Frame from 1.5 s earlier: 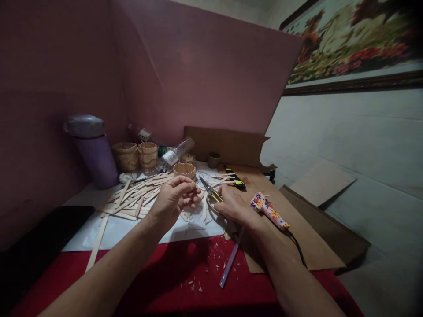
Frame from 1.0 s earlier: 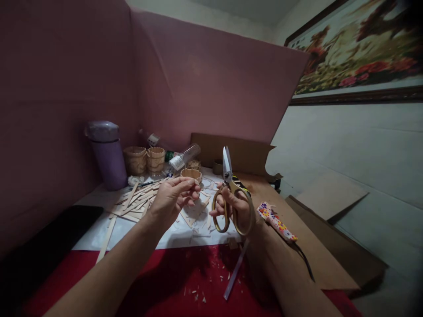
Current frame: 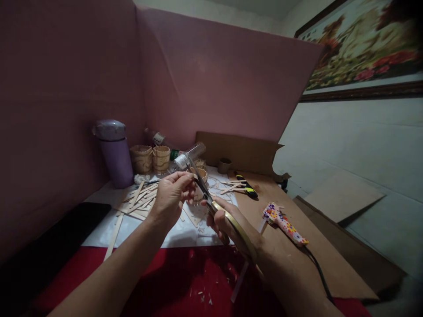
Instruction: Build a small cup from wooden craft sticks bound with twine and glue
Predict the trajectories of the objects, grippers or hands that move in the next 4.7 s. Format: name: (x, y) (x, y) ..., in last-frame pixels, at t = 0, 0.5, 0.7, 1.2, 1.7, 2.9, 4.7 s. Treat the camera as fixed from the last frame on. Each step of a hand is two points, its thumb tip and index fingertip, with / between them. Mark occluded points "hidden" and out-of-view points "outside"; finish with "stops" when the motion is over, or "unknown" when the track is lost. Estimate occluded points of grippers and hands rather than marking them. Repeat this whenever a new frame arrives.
gold-handled scissors: (213, 206) (212, 206) (212, 206) (211, 206) (210, 205) (224, 194) (229, 218)
small wooden stick piece: (196, 179) (196, 179) (196, 179) (196, 179) (196, 179) (206, 186) (216, 192)
left hand: (198, 175)/(192, 178) (198, 176)/(192, 179) (198, 176)/(193, 180) (198, 176)/(193, 180) (198, 175)/(194, 180) (206, 183)/(198, 187) (162, 242)/(159, 224)
right hand: (216, 210)/(202, 207) (217, 212)/(201, 209) (216, 210)/(202, 210) (215, 210)/(202, 211) (207, 212)/(197, 206) (226, 204)/(225, 200) (219, 190)/(220, 195)

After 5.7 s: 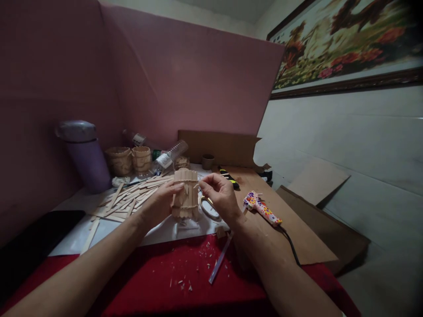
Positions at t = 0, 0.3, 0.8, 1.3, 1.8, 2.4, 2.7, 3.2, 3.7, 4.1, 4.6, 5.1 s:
small wooden stick piece: (197, 185) (195, 187) (192, 191) (189, 191) (189, 192) (189, 189) (190, 187) (186, 191) stops
left hand: (187, 184)/(194, 182) (190, 188)/(196, 182) (193, 192)/(189, 181) (189, 190)/(188, 182) (187, 192)/(190, 181) (188, 191)/(187, 181) (185, 191)/(185, 181) (183, 190)/(185, 180) (186, 190)/(185, 179) stops
right hand: (199, 182)/(201, 187) (197, 186)/(197, 190) (194, 190)/(195, 191) (196, 193)/(188, 193) (196, 197)/(186, 194) (193, 202)/(182, 195) (197, 196)/(187, 188) (192, 200)/(184, 188) stops

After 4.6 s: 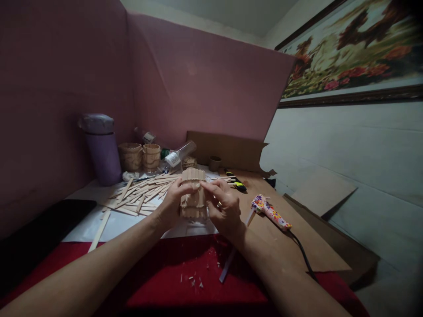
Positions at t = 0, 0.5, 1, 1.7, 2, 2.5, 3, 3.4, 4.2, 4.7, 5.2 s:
right hand: (207, 193)/(198, 184) (206, 193)/(195, 185) (209, 191)/(200, 184) (208, 195)/(197, 186) (213, 188)/(205, 181) (209, 190)/(201, 187) (208, 188)/(208, 192) (207, 184)/(212, 186) (207, 188)/(206, 187) (209, 185)/(207, 185) (208, 190)/(202, 192)

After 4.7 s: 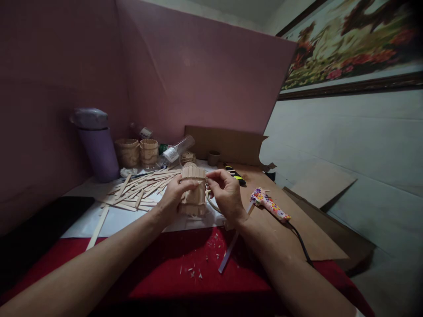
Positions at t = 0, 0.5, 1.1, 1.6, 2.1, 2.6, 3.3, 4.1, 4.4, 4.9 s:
craft-stick cup bound with twine: (193, 191) (193, 191) (195, 192) (194, 192) (192, 191) (193, 190) (195, 189) (193, 191) (195, 190) (189, 183)
left hand: (200, 182)/(199, 176) (200, 183)/(200, 177) (198, 183)/(198, 179) (202, 185)/(200, 176) (198, 183)/(198, 175) (199, 183)/(198, 179) (195, 184)/(200, 174) (201, 184)/(200, 177) (201, 181)/(203, 180) (193, 176)/(193, 171)
right hand: (207, 179)/(205, 179) (206, 184)/(199, 186) (208, 184)/(198, 187) (207, 185)/(197, 188) (208, 183)/(202, 186) (205, 188)/(195, 181) (205, 185)/(197, 183) (206, 187)/(197, 186) (205, 185)/(199, 187) (209, 180)/(209, 184)

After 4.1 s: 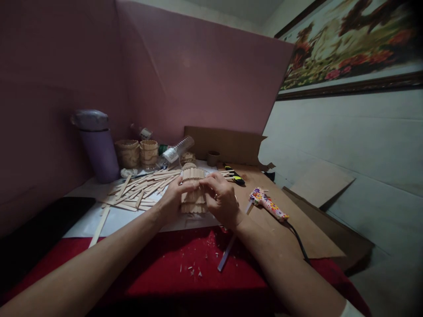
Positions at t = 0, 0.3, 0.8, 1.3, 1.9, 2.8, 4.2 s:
craft-stick cup bound with twine: (193, 191) (194, 189) (189, 181) (179, 173) (177, 172) (184, 173) (176, 170)
floral hot glue gun: (268, 203) (268, 203) (268, 203) (268, 203) (268, 203) (263, 199) (258, 192)
left hand: (201, 184)/(200, 177) (200, 181)/(202, 180) (192, 177)/(192, 171) (182, 169)/(183, 167) (180, 168)/(183, 168) (187, 172)/(190, 171) (183, 171)/(176, 163)
right hand: (205, 187)/(196, 187) (204, 185)/(199, 187) (209, 181)/(208, 184) (209, 195)/(202, 196) (210, 197)/(204, 198) (261, 208)/(262, 198) (258, 196)/(255, 193)

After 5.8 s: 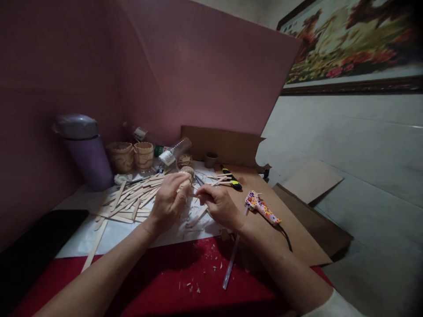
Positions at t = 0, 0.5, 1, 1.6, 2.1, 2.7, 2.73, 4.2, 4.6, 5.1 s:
gold-handled scissors: (201, 183) (201, 183) (201, 183) (201, 183) (209, 194) (223, 185) (223, 179) (204, 210) stops
wooden craft stick: (192, 195) (201, 185) (206, 191) (197, 187) (180, 203) (175, 205) (174, 206) (187, 188) stops
left hand: (189, 186)/(194, 180) (193, 189)/(191, 200) (198, 196)/(194, 206) (188, 181)/(188, 184) (186, 178)/(185, 188) (186, 179)/(186, 192) (186, 179)/(186, 192) (192, 182)/(191, 198) stops
right hand: (202, 198)/(196, 200) (221, 176)/(219, 182) (218, 179)/(212, 193) (208, 188)/(205, 196) (218, 206)/(216, 198) (228, 194)/(228, 179) (225, 193)/(227, 176) (206, 217)/(195, 215) (206, 214)/(197, 214) (208, 211)/(193, 214)

